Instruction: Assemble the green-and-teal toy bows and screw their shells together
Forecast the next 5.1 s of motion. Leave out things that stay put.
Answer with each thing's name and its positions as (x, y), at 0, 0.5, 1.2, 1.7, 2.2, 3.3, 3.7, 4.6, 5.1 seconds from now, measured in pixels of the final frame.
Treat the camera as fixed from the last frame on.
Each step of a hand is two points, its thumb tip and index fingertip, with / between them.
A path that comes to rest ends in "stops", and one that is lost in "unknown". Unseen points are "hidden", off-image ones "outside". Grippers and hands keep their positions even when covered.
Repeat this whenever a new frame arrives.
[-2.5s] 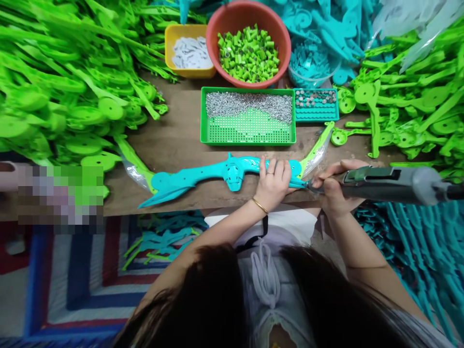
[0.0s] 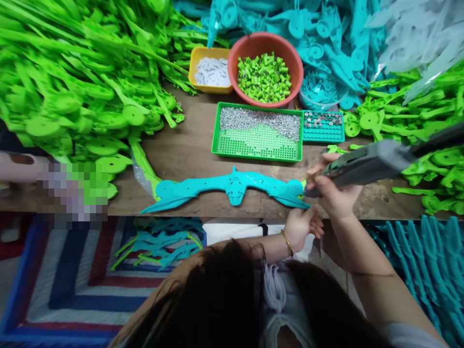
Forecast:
green-and-teal toy bow: (235, 186) (235, 186) (235, 186) (235, 186) (235, 186) (235, 186) (235, 186) (223, 187) (230, 164)
gray electric screwdriver: (360, 167) (340, 112) (409, 160) (383, 164) (342, 115) (416, 137) (405, 139) (397, 51) (397, 51)
left hand: (321, 200)/(320, 218) (300, 212)/(299, 218) (305, 206)/(307, 183) (305, 206)/(307, 185) (300, 219)/(304, 197) (299, 220)/(301, 197) (299, 221)/(301, 197) (292, 226)/(293, 197) (329, 195)/(327, 180)
right hand: (313, 175)/(325, 155) (305, 115)/(316, 104) (360, 159)/(373, 145) (333, 160)/(346, 149) (307, 114)/(310, 110) (374, 130)/(385, 126) (365, 132)/(370, 134) (319, 203)/(314, 178) (335, 190)/(336, 186)

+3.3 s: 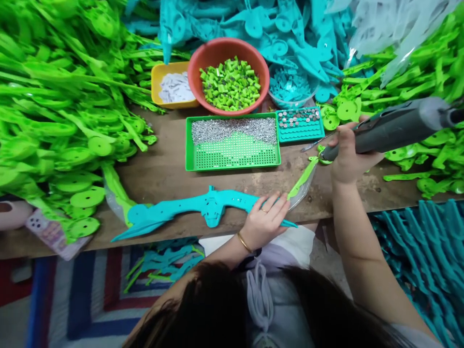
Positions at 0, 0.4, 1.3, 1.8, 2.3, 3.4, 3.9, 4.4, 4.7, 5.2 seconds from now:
green-and-teal toy bow: (212, 205) (212, 205) (193, 214) (183, 196) (236, 189) (283, 222) (270, 236) (231, 185) (201, 170) (163, 193)
gray electric screwdriver: (392, 128) (382, 130) (304, 129) stops
left hand: (290, 227)/(289, 203) (291, 228)/(289, 203) (277, 240)/(274, 208) (299, 210)/(297, 192) (3, 187)/(109, 174) (193, 239)/(182, 219) (134, 252)/(155, 220) (44, 203)/(39, 186) (267, 212)/(266, 180) (294, 198)/(296, 172)
right hand: (345, 127)/(357, 120) (338, 129)/(346, 129) (294, 217)/(288, 188) (310, 200)/(306, 198) (347, 180)/(349, 165) (184, 250)/(160, 229) (196, 242)/(161, 229) (320, 178)/(326, 169) (320, 187)/(326, 179) (324, 211)/(309, 200)

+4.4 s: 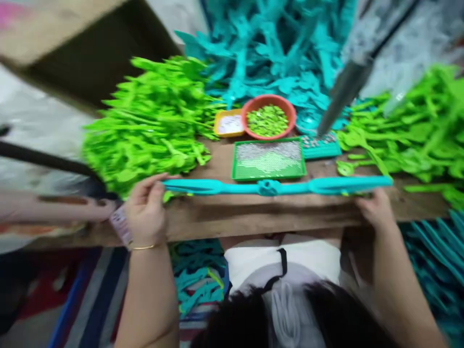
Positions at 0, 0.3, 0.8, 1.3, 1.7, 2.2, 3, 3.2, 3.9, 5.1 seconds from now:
green-and-teal toy bow: (269, 188) (251, 172) (238, 179) (205, 178) (217, 177) (268, 198) (306, 197) (308, 201) (297, 199) (298, 210)
left hand: (167, 185)/(165, 176) (310, 190)/(309, 166) (329, 181)/(326, 167) (307, 186)/(303, 177) (306, 200)/(295, 192) (295, 198)/(289, 192) (204, 214)/(198, 208) (223, 222)/(214, 213) (221, 225)/(216, 215) (226, 259)/(215, 254)
right hand: (343, 184)/(348, 178) (345, 189)/(349, 184) (352, 202)/(337, 199) (348, 209)/(347, 186) (346, 214)/(350, 206) unknown

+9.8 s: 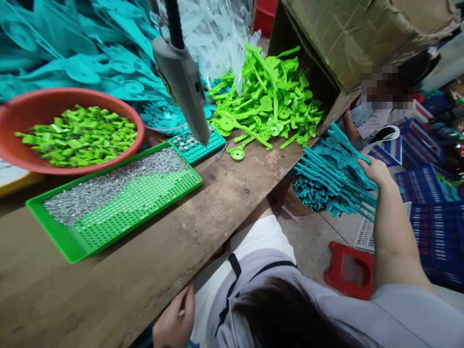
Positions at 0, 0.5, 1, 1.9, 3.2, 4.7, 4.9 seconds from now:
teal bow half-shell with wiring: (365, 162) (382, 145) (201, 245) (152, 267) (162, 258) (184, 263) (184, 263)
left hand: (190, 292)/(190, 284) (202, 283)/(203, 274) (164, 262)/(191, 222) (100, 293)/(127, 268) (97, 309)/(116, 293) (105, 283)/(112, 278) (65, 285)/(67, 289)
right hand: (357, 158)/(360, 156) (365, 159)/(382, 138) (232, 252)/(210, 242) (216, 230)/(216, 227) (235, 209)/(234, 206) (229, 221)/(226, 218) (236, 206)/(230, 204)

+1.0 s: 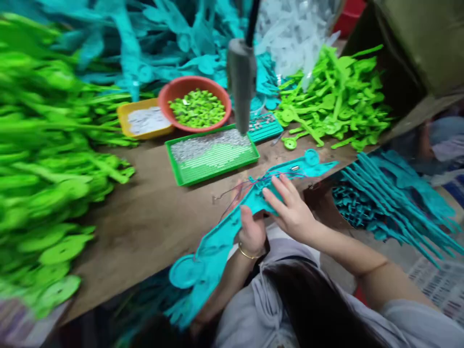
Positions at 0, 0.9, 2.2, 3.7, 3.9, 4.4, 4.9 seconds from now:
teal bow half-shell with wiring: (257, 195) (215, 204) (223, 200) (235, 210) stops
thin loose red-and-black wire: hidden hidden hidden (245, 186) (246, 178) (236, 177) (266, 144)
left hand: (232, 198)/(248, 181) (188, 206)/(201, 199) (181, 218)/(189, 214) (189, 203)/(191, 203) (182, 188)/(180, 193) (231, 176)/(230, 179) (235, 171)/(245, 179)
right hand: (273, 214)/(264, 195) (259, 199)/(258, 197) (281, 184)/(279, 182) (270, 195)/(268, 192) (279, 184)/(275, 180) (243, 197)/(236, 195) (291, 155)/(281, 137)

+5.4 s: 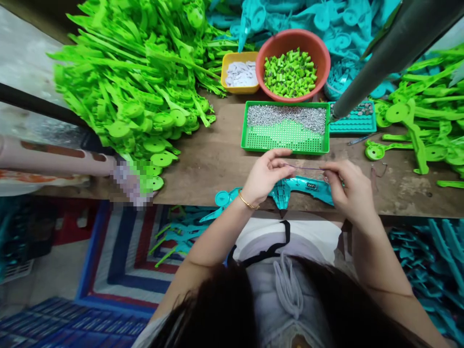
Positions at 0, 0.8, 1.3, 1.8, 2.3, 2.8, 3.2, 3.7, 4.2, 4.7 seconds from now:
teal bow half-shell with wiring: (281, 191) (281, 191) (281, 191) (281, 191) (282, 188) (291, 180) stops
left hand: (295, 167)/(291, 157) (293, 187)/(309, 183) (285, 181)/(291, 177) (290, 188)/(284, 186) (281, 203)/(277, 185) (290, 194)/(285, 179) (291, 193)/(285, 178) (291, 194)/(284, 179) stops
right hand: (331, 172)/(322, 169) (310, 173)/(299, 198) (309, 178)/(304, 182) (295, 184)/(289, 184) (305, 185)/(302, 184) (314, 179)/(315, 183) (314, 175)/(314, 177) (310, 177)/(312, 179) (303, 176)/(307, 184) (306, 174)/(307, 180)

